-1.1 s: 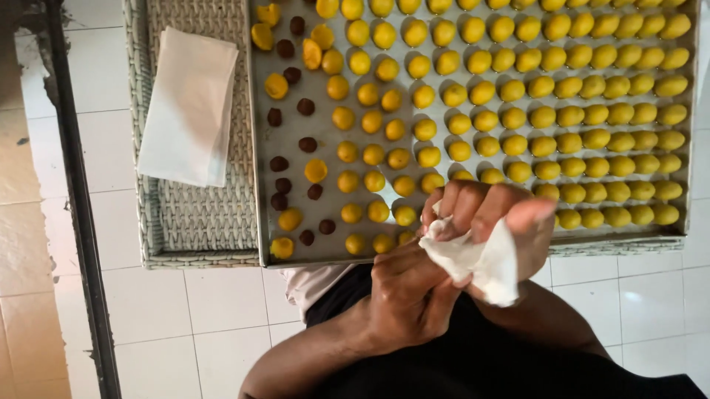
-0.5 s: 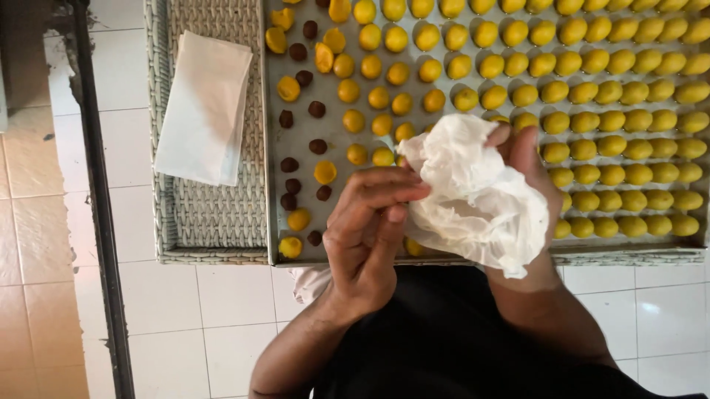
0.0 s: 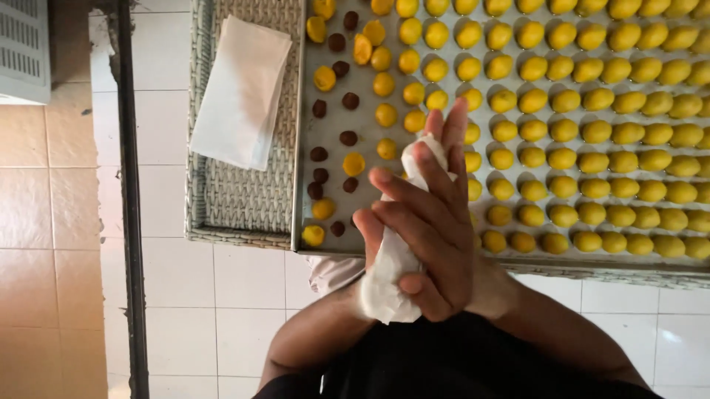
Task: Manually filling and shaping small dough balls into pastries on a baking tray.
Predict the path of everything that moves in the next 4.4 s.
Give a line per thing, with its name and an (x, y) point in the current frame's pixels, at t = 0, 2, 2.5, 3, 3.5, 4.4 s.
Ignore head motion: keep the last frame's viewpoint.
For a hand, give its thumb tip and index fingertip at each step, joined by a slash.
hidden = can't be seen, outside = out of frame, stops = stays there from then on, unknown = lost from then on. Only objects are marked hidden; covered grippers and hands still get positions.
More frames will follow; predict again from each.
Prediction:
crumpled white tissue: (397, 249) (454, 206) (412, 232) (423, 205) (279, 204) (222, 185)
left hand: (355, 189)/(406, 124) (454, 277)/(447, 169) (424, 209)/(415, 181) (441, 198)/(459, 170) (234, 182)/(282, 202) (239, 189)/(210, 174)
right hand: (420, 249)/(411, 184) (466, 172)/(434, 163) (432, 259)/(411, 215) (442, 218)/(470, 214) (476, 215)/(489, 207) (373, 350)/(362, 305)

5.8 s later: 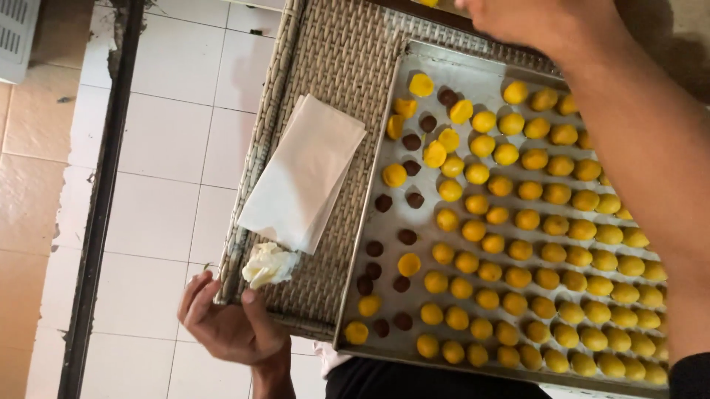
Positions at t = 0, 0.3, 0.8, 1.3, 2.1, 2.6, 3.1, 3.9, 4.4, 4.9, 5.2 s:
yellow dough piece: (461, 111) (461, 111) (459, 124) (555, 251) (548, 340) (546, 342) (531, 339) (523, 343) (506, 374) (498, 384) (485, 379)
left hand: (245, 291)/(214, 287) (246, 298)/(219, 296) (244, 302)/(223, 304) (445, 360)/(431, 331) (555, 358)/(544, 335) (553, 359)/(543, 344) (548, 359)/(542, 343) (544, 368)/(544, 329) (476, 320)/(558, 318) (480, 345)/(570, 357) (487, 358)/(580, 375)
right hand: (474, 33)/(449, 28) (472, 120)/(466, 102) (471, 123)/(467, 123) (556, 255)/(577, 261) (548, 352)/(579, 340) (549, 356)/(578, 346) (541, 344)/(578, 339) (536, 360)/(560, 344) (520, 365)/(558, 344) (516, 380)/(512, 320) (475, 359)/(476, 328)

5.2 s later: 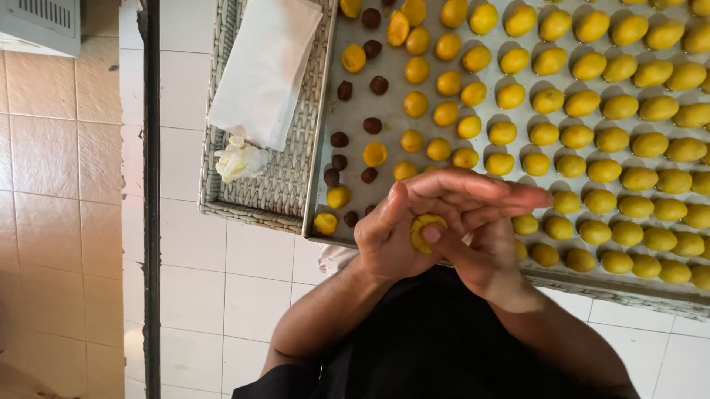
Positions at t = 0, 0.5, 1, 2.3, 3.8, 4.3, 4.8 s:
yellow dough piece: (427, 233) (420, 227) (418, 233) (425, 227) (422, 243) (415, 256) (368, 272)
left hand: (397, 184)/(498, 196) (380, 182)/(485, 191) (396, 194)/(488, 199) (405, 196)/(477, 239) (377, 236)/(518, 227) (363, 238)/(493, 242) (324, 267)/(418, 256)
right hand: (430, 227)/(433, 196) (442, 221)/(434, 189) (433, 219)/(441, 182) (421, 218)/(435, 191) (416, 230)/(413, 210) (417, 230)/(425, 203) (385, 281)/(387, 211)

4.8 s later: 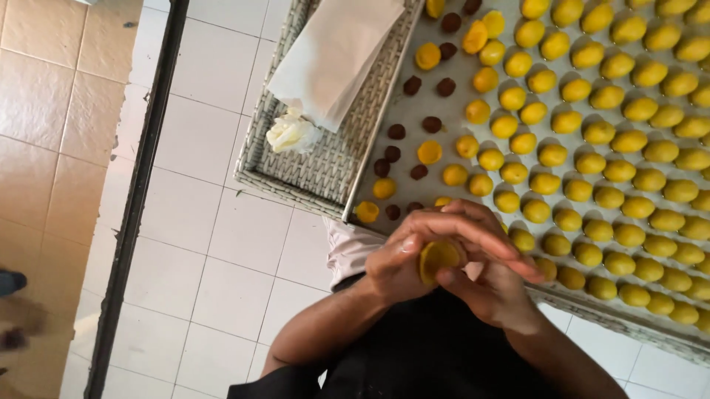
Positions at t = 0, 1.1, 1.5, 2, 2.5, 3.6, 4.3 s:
yellow dough piece: (440, 260) (340, 221) (440, 210) (478, 237) (481, 239) (475, 224) (476, 213)
brown filling ball: (432, 124) (450, 125) (540, 202) (483, 233) (484, 237) (480, 225) (472, 206)
left hand: (414, 246)/(506, 250) (286, 196)/(350, 174) (397, 167)/(479, 137) (447, 184)/(546, 157) (452, 186)/(551, 159) (424, 168)/(500, 138) (443, 170)/(490, 142)
right hand: (452, 273)/(452, 207) (448, 132)/(441, 130) (523, 214)/(558, 208) (478, 244)/(518, 220) (497, 240)/(521, 233) (470, 249)/(501, 233) (482, 218)/(483, 203)

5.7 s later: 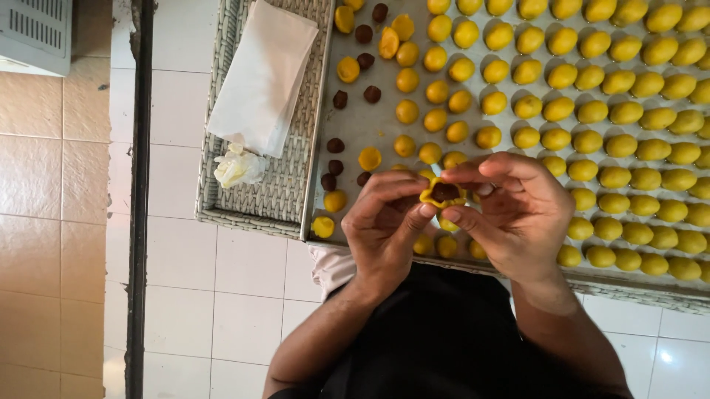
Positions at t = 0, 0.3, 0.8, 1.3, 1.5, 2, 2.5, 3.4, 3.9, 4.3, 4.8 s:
left hand: (432, 205)/(424, 189) (429, 205)/(428, 189) (438, 210)/(432, 200) (435, 206)/(425, 174) (424, 196)/(429, 172) (424, 190)/(426, 170) (435, 197)/(430, 176) (447, 207)/(443, 179) (437, 201)/(435, 179) (438, 203)/(439, 183) (445, 208)/(444, 187)
right hand: (450, 217)/(484, 170) (448, 219)/(484, 173) (437, 226)/(470, 180) (443, 224)/(481, 179) (448, 224)/(488, 183) (455, 204)/(486, 182) (458, 197)/(480, 178) (451, 196)/(475, 176) (460, 209)/(483, 184) (471, 212)/(483, 188) (456, 214)/(478, 187)

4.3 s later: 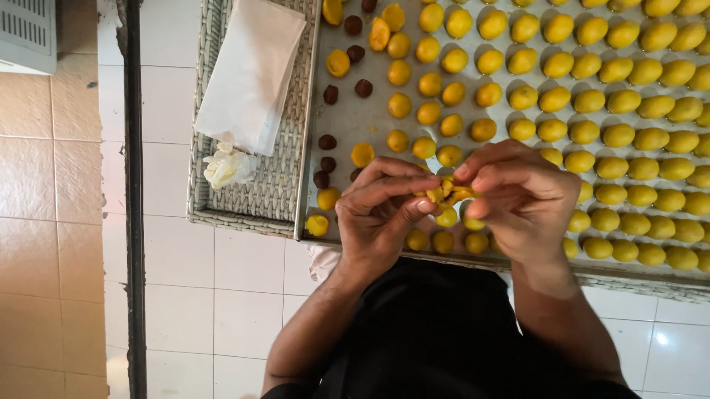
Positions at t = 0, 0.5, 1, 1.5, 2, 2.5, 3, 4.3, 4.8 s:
yellow dough piece: (447, 194) (446, 195) (447, 195) (444, 184) (442, 185) (438, 183) (438, 184) (426, 175) (431, 180)
left hand: (433, 202)/(434, 180) (440, 207)/(438, 185) (441, 201)/(442, 184) (431, 196)/(426, 173) (436, 199)/(430, 181) (431, 193)/(426, 179) (424, 193)/(421, 175) (420, 186)/(409, 167) (425, 191)/(428, 162)
right hand: (467, 209)/(478, 184) (451, 212)/(474, 184) (460, 201)/(483, 181) (455, 197)/(481, 183) (450, 203)/(475, 184) (453, 190)/(476, 187) (454, 204)/(476, 174) (433, 211)/(469, 185) (435, 199)/(457, 190)

